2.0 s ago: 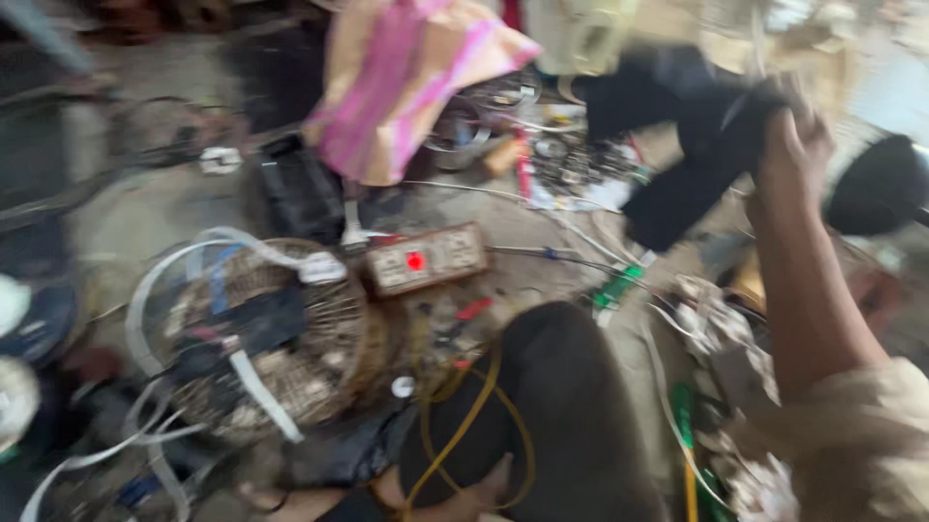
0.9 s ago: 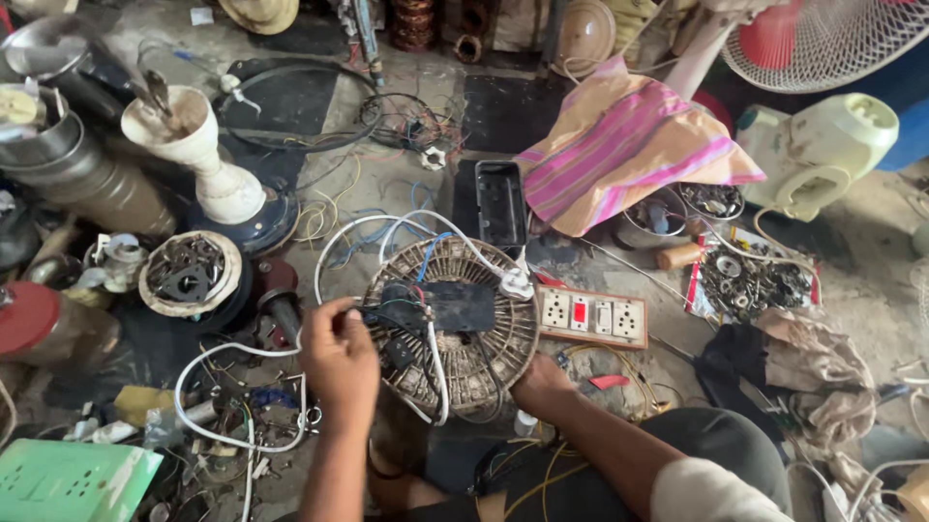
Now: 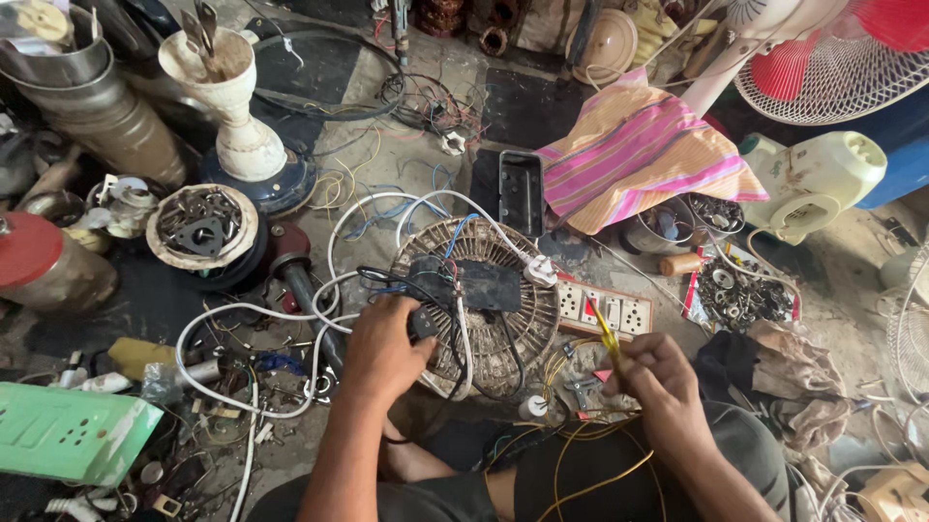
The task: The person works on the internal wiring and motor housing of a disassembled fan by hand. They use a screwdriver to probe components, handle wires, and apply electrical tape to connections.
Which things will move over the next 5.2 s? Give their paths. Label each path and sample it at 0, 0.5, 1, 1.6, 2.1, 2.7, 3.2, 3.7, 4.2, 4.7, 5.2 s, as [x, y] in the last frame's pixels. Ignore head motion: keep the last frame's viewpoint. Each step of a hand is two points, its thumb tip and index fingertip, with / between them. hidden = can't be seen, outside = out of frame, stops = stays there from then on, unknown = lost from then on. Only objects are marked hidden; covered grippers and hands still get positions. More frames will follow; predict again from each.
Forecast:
yellow screwdriver: [610, 342] [514, 352] [493, 349] [492, 349] [489, 349] [495, 353] [501, 354] [508, 354] [515, 353] [501, 429] [480, 357]
black plug with cord: [421, 323] [427, 313] [426, 312] [426, 313] [424, 311] [437, 321] [443, 328] [452, 333] [449, 335] [426, 314] [418, 320]
left hand: [434, 340]/[417, 301] [404, 318]/[431, 294] [403, 317]/[431, 292] [402, 319]/[431, 292] [416, 334]/[428, 296] [434, 349]/[437, 302] [441, 356]/[438, 315] [448, 362]/[447, 318] [450, 366]/[450, 318] [412, 322]/[414, 297] [396, 313]/[409, 309]
right hand: [625, 359]/[622, 347] [523, 371]/[514, 339] [499, 366]/[489, 335] [498, 365]/[490, 332] [498, 368]/[488, 327] [507, 354]/[489, 342] [506, 359]/[495, 340] [486, 359]/[485, 346] [487, 351]/[486, 335] [500, 399]/[482, 373] [483, 367]/[466, 340]

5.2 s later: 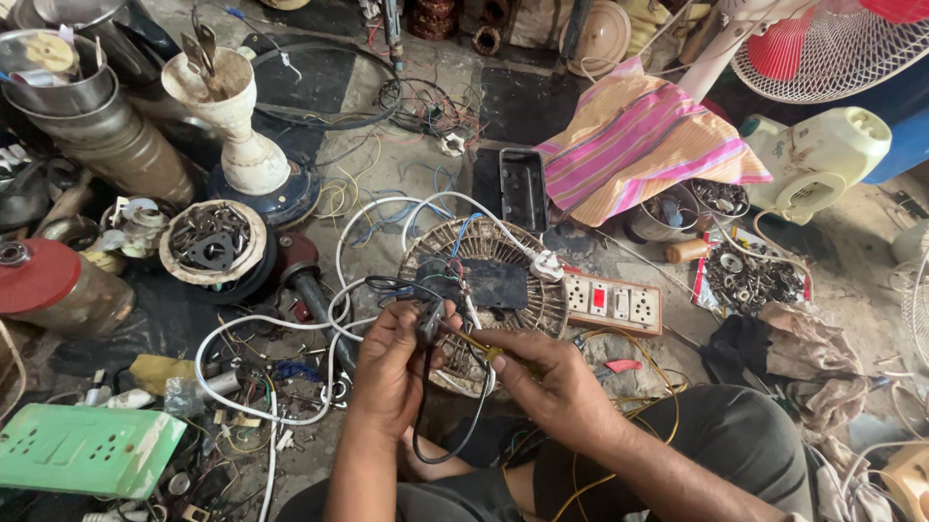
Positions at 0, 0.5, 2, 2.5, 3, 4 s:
yellow screwdriver: [492, 352] [492, 360] [511, 346] [513, 348] [516, 350] [518, 392]
black plug with cord: [430, 320] [431, 321] [451, 323] [457, 327] [458, 328] [465, 337]
left hand: [408, 315]/[420, 310] [409, 315]/[423, 311] [437, 325]/[437, 309] [450, 331]/[455, 307] [454, 334]/[458, 308] [481, 365]/[471, 315]
right hand: [496, 362]/[477, 337] [493, 373]/[475, 341] [489, 352]/[491, 337] [489, 350]/[487, 342] [486, 353]/[485, 342] [483, 337]/[470, 338]

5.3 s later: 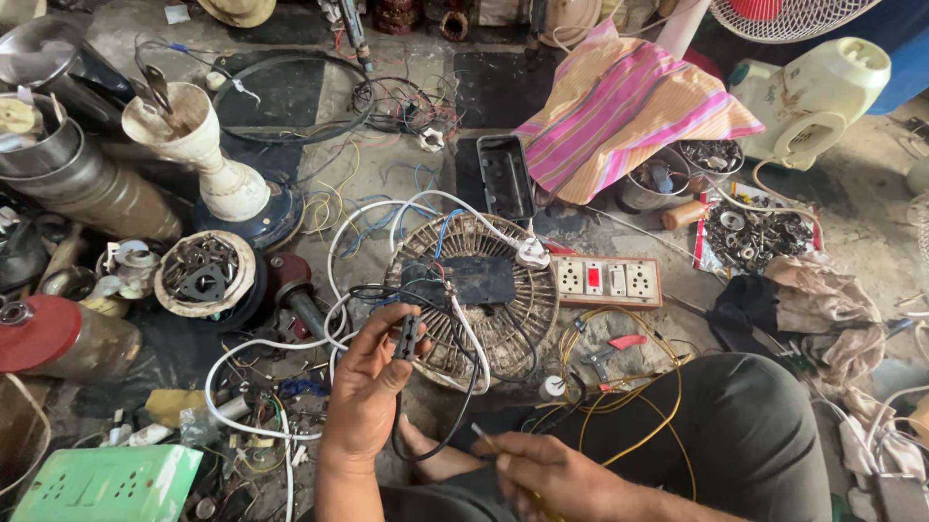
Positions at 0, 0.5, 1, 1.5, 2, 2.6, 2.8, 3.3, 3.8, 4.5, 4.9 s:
yellow screwdriver: [520, 476] [496, 402] [487, 357] [468, 348] [467, 348] [472, 346] [470, 345] [475, 341] [500, 345] [505, 373] [508, 388]
black plug with cord: [408, 336] [414, 347] [391, 324] [392, 322] [394, 322] [401, 322] [408, 323] [411, 331] [431, 333] [444, 335] [450, 339]
left hand: [411, 363]/[407, 310] [423, 378]/[419, 327] [377, 338]/[394, 305] [381, 343]/[390, 306] [383, 343]/[392, 306] [398, 343]/[397, 309] [407, 346]/[403, 312] [412, 353]/[408, 313] [434, 357]/[426, 318] [447, 363]/[437, 320] [463, 356]/[444, 322]
right hand: [503, 469]/[479, 461] [505, 421]/[486, 396] [489, 372]/[477, 345] [468, 360]/[454, 334] [468, 361]/[454, 335] [469, 360]/[458, 337] [475, 346]/[461, 338] [480, 347]/[471, 334] [473, 351]/[471, 337] [472, 348]/[468, 341] [470, 328]/[460, 335]

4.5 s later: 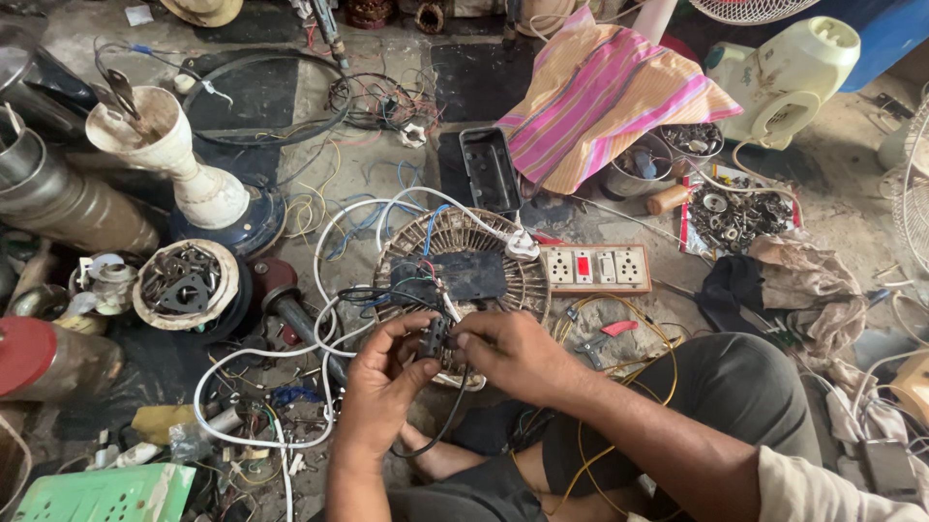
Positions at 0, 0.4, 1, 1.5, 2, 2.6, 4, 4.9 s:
yellow screwdriver: [497, 373] [501, 388] [492, 394] [491, 393] [492, 388] [499, 397] [474, 372] [467, 355]
black plug with cord: [434, 338] [440, 342] [446, 336] [449, 335] [450, 331] [444, 335] [410, 331] [413, 334]
left hand: [439, 366]/[427, 324] [454, 358]/[434, 326] [459, 355]/[435, 321] [461, 355]/[438, 326] [459, 351]/[435, 329] [434, 333]/[426, 328] [386, 330]/[398, 329] [397, 333]/[406, 332]
right hand: [463, 349]/[459, 343] [460, 330]/[450, 338] [465, 333]/[459, 340] [465, 334]/[458, 339] [465, 330]/[458, 335] [465, 341]/[448, 330] [475, 377]/[456, 356] [471, 360]/[460, 342]

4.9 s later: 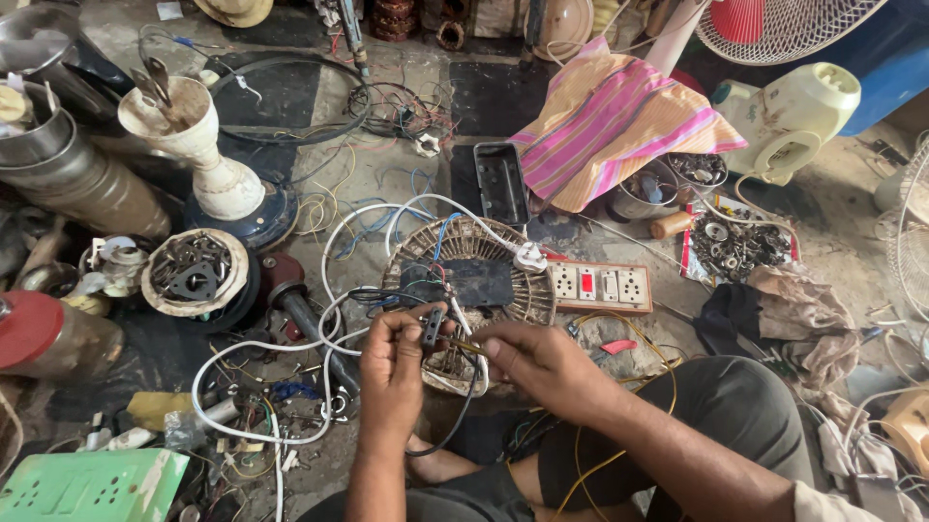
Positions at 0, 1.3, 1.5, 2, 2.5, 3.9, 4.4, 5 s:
yellow screwdriver: [483, 351] [518, 381] [517, 381] [514, 382] [515, 382] [502, 384] stops
black plug with cord: [431, 328] [449, 319] [449, 318] [450, 319] [451, 322] [440, 325] [432, 326] [431, 338]
left hand: [416, 325]/[423, 326] [458, 342]/[446, 321] [455, 340]/[446, 323] [458, 338]/[446, 322] [458, 338]/[447, 322] [447, 342]/[434, 306] [438, 340]/[424, 317] [430, 336]/[435, 323]
right hand: [488, 356]/[477, 338] [468, 329]/[460, 315] [470, 329]/[461, 314] [469, 328]/[461, 312] [468, 329]/[460, 315] [462, 329]/[452, 323] [448, 339]/[443, 322] [447, 350]/[451, 336]

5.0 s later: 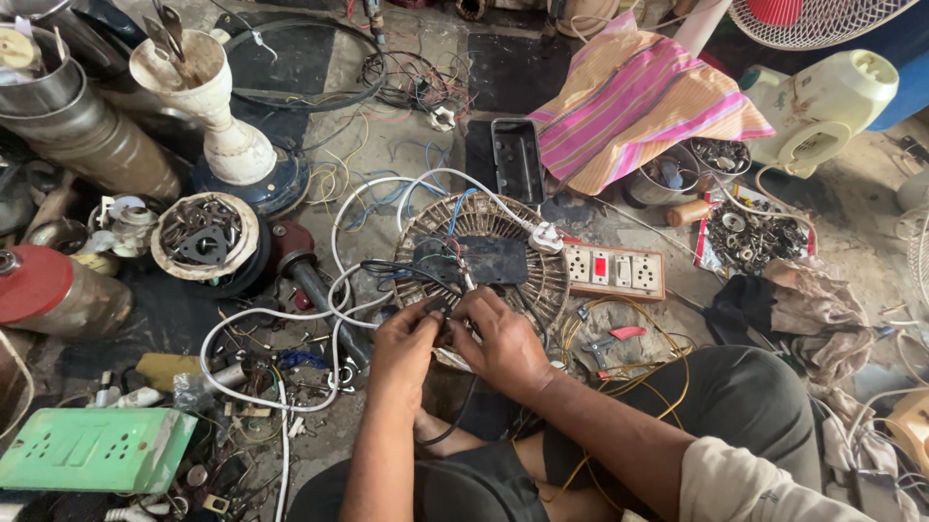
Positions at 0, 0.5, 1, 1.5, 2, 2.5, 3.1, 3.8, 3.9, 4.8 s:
yellow screwdriver: [506, 367] [511, 367] [518, 368] [527, 369] [536, 370] [546, 370] [545, 376] [532, 380] [531, 380] [582, 334]
black plug with cord: [438, 316] [416, 307] [424, 307] [459, 310] [469, 312] [472, 316] [475, 317] [480, 321] [480, 322] [427, 298]
left hand: [436, 314]/[442, 302] [412, 305]/[416, 292] [428, 306]/[437, 297] [456, 313]/[465, 305] [466, 311]/[472, 298] [468, 315]/[477, 304] [468, 315]/[479, 303] [472, 320]/[485, 309] [470, 320]/[483, 308] [419, 297]/[428, 285]
right hand: [455, 329]/[460, 315] [479, 314]/[468, 306] [474, 327]/[475, 316] [479, 329]/[483, 319] [485, 323]/[475, 318] [498, 327]/[486, 327] [502, 320]/[489, 326] [501, 316]/[495, 329] [499, 321]/[496, 329] [585, 298]/[577, 294]

